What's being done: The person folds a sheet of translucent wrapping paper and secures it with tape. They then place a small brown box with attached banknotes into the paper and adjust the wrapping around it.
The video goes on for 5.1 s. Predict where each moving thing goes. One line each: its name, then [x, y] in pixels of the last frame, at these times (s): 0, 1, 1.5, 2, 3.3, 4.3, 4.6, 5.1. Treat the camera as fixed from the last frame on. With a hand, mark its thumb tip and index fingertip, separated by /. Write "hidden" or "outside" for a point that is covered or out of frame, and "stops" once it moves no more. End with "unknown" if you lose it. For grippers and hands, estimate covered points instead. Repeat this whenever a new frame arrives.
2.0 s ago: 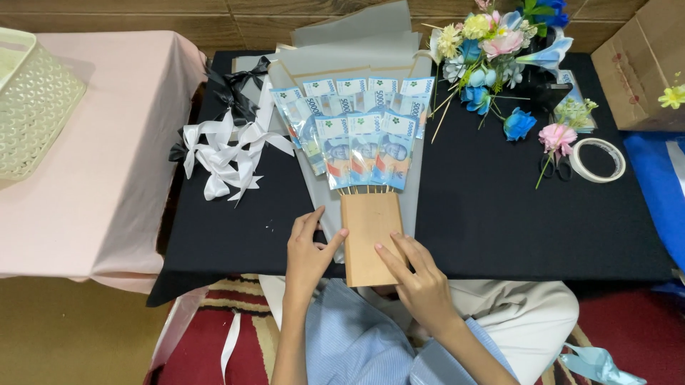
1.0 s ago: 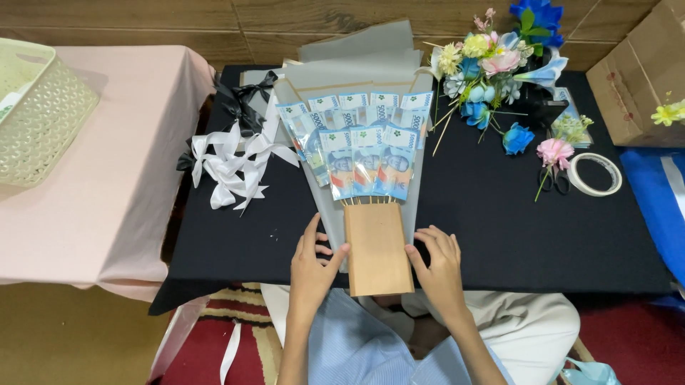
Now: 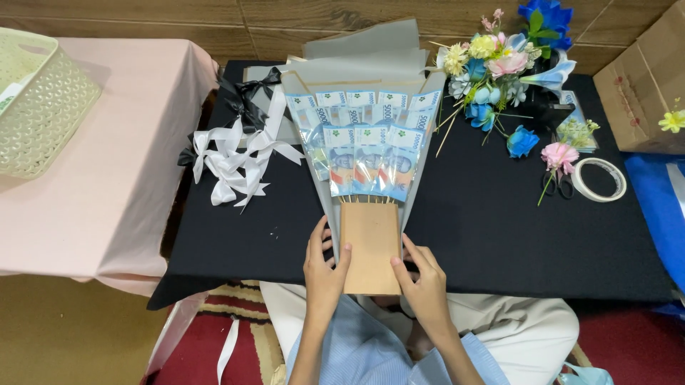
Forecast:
brown box with attached blue banknotes: [368, 185] [369, 185] [370, 185] [368, 184] [369, 182] [367, 182] [367, 176] [283, 150]
left hand: [347, 244]/[325, 218] [347, 247]/[339, 225] [347, 247]/[340, 225] [357, 251]/[339, 224] [356, 250]/[342, 223] [351, 248]/[336, 225] [352, 250]/[337, 225] [259, 232]/[250, 209]
right hand: [396, 260]/[402, 236] [394, 261]/[400, 238] [395, 261]/[402, 238] [395, 261]/[401, 238] [393, 257]/[399, 235] [390, 258]/[398, 236] [391, 257]/[400, 235] [307, 245]/[318, 207]

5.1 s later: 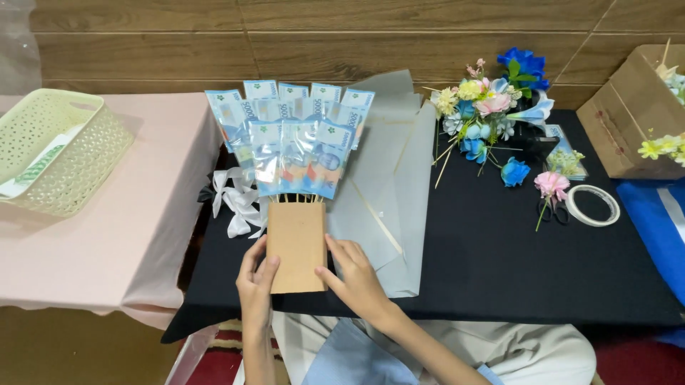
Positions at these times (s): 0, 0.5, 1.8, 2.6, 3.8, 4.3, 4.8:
brown box with attached blue banknotes: [295, 184] [262, 199] [252, 206] stops
left hand: [276, 257]/[267, 237] [241, 263]/[234, 250] [374, 257]/[367, 238] [385, 270]/[375, 247] [387, 270]/[377, 246] [388, 269]/[378, 245] [384, 245]/[383, 240]
right hand: [319, 269]/[328, 234] [306, 264]/[304, 239] [419, 225]/[414, 217] [425, 229]/[419, 220] [426, 228]/[423, 220] [403, 238]/[402, 232] [402, 236]/[400, 230]

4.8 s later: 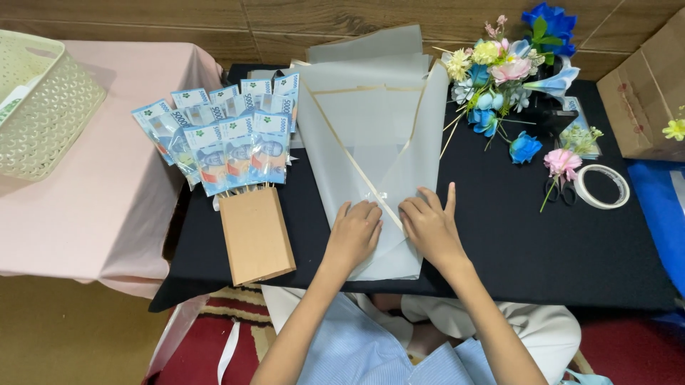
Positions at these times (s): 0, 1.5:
left hand: [382, 223]/[380, 217] [388, 192]/[392, 177]
right hand: [402, 214]/[400, 208] [453, 167]/[444, 158]

